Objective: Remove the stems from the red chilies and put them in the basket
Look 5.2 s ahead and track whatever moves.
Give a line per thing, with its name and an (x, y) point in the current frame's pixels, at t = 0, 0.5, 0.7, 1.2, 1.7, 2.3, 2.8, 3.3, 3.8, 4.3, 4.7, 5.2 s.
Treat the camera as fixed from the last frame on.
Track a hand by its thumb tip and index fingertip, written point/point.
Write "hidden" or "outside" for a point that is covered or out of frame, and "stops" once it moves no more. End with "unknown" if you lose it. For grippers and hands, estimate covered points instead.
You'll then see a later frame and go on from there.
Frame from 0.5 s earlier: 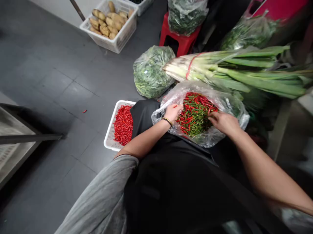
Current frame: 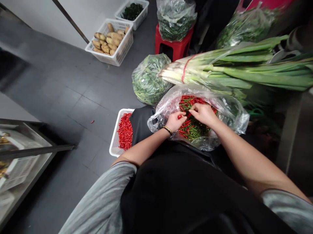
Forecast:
handful of red chilies: (180, 117) (179, 125) (180, 122) (184, 126) (175, 119) (187, 120) (181, 119) (180, 123) (184, 122) (180, 122) (181, 123) (187, 125)
left hand: (188, 118)/(187, 117) (186, 118)/(183, 123) (189, 120)/(181, 120) (193, 128)/(187, 129) (180, 115)/(179, 114) (196, 119)/(190, 119) (192, 115)/(185, 118) (191, 116)/(184, 122) (194, 119)/(187, 121) (190, 116)/(186, 120) (192, 121)/(189, 121) (197, 125)/(193, 124)
right hand: (189, 111)/(190, 112) (184, 108)/(184, 105) (187, 103)/(188, 104) (190, 141)/(189, 145) (189, 101)/(194, 104) (191, 127)/(193, 133) (194, 115)/(194, 115) unknown

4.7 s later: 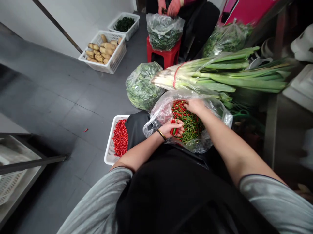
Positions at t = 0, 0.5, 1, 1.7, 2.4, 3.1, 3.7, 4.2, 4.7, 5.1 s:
handful of red chilies: (175, 127) (180, 129) (177, 129) (175, 127) (169, 125) (173, 137) (176, 140) (171, 127) stops
left hand: (184, 126)/(182, 125) (189, 129)/(186, 128) (185, 127)/(183, 129) (185, 127)/(179, 128) (177, 125)/(175, 124) (180, 144)/(178, 141) (183, 147)/(180, 144) (179, 129)/(178, 127) (178, 126)/(178, 128) (181, 125)/(180, 123)
right hand: (185, 104)/(188, 104) (185, 128)/(185, 130) (184, 116)/(188, 115) (179, 135)/(181, 138) (186, 122)/(191, 123) (180, 136)/(183, 139) (182, 138)/(190, 145) (187, 122)/(187, 123) (181, 118)/(182, 118) (186, 125)/(188, 125)

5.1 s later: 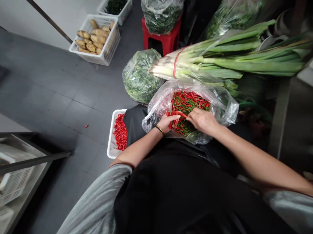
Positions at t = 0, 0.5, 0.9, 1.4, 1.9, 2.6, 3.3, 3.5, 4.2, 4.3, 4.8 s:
handful of red chilies: (173, 119) (172, 120) (175, 120) (179, 123) (173, 120) (178, 126) (115, 125) hidden hidden hidden hidden
left hand: (182, 117)/(181, 115) (181, 116)/(180, 118) (184, 117)/(180, 118) (188, 130)/(185, 125) (182, 118)/(181, 117) (188, 134)/(182, 129) (122, 125)/(120, 125) (123, 130)/(120, 130) (189, 117)/(187, 119) (187, 110)/(185, 112) (190, 137)/(186, 137)
right hand: (187, 117)/(189, 117) (180, 101)/(187, 99) (184, 120)/(188, 125) (189, 118)/(191, 127) (187, 110)/(190, 112) (183, 131)/(193, 135) (175, 113)/(174, 107) (181, 110)/(181, 109) (192, 104)/(195, 102) (191, 102)/(193, 102) (185, 128)/(190, 136)

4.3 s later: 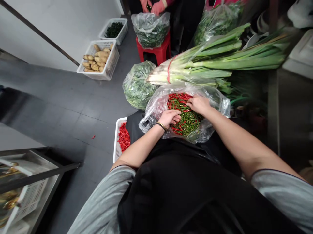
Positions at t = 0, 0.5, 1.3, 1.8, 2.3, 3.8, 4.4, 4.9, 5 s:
handful of red chilies: hidden hidden hidden (180, 133) (169, 117) (165, 122) (170, 119) (172, 123) (172, 124)
left hand: (182, 111)/(181, 114) (187, 136)/(184, 136) (179, 116)/(179, 117) (186, 126)/(186, 132) (179, 115)/(175, 119) (170, 116)/(170, 117) (179, 118)/(175, 117) (178, 121)/(177, 124) (177, 120)/(177, 124)
right hand: (186, 104)/(189, 104) (182, 128)/(188, 136) (187, 110)/(187, 111) (186, 118)/(185, 118) (184, 107)/(187, 109) (181, 123)/(180, 120) (179, 122)/(180, 121) (179, 131)/(182, 136) (179, 132)/(182, 137)

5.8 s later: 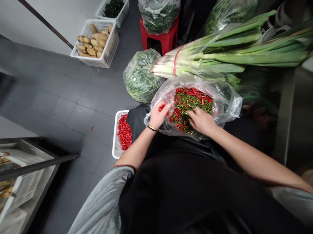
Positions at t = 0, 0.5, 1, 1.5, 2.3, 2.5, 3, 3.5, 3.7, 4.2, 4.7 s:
clear plastic bag of chilies: (193, 107) (197, 105) (204, 105) (194, 107) (197, 107) stops
handful of red chilies: (163, 109) (153, 107) (148, 100) (133, 95) (188, 113) (185, 120) (181, 115) (180, 118) (180, 121) (182, 118) (184, 118)
left hand: (170, 105)/(166, 111) (166, 106)/(159, 111) (156, 96)/(152, 105) (143, 92)/(139, 97) (200, 113)/(193, 116) (196, 115)/(190, 120) (188, 113)/(188, 112) (190, 117)/(185, 119) (187, 120)/(185, 120) (189, 123)/(193, 116) (196, 122)/(189, 121)
right hand: (188, 119)/(185, 115) (169, 119)/(164, 109) (169, 113)/(162, 109) (205, 111)/(202, 95) (197, 117)/(197, 118) (192, 132)/(190, 132) (203, 104)/(205, 105) (197, 123)/(194, 121) (196, 112)/(196, 112) (207, 113)/(207, 115) (191, 128)/(191, 133)

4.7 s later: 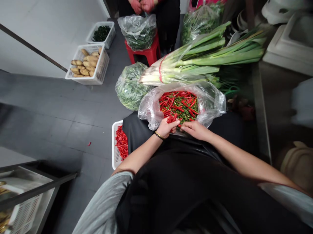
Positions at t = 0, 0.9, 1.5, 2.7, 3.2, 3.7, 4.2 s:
handful of red chilies: (172, 120) (175, 122) (169, 121) (176, 122) (163, 123) (118, 134) hidden
left hand: (182, 122)/(177, 122) (181, 121)/(180, 124) (178, 120)/(177, 120) (186, 122)/(182, 123) (171, 129)/(167, 124) (119, 133)/(112, 131) (182, 120)/(179, 126)
right hand: (180, 129)/(181, 133) (181, 133)/(183, 134) (187, 116)/(188, 117) (181, 116)/(185, 119) (186, 114)/(189, 118) (183, 113)/(184, 114) (179, 128)/(181, 129)

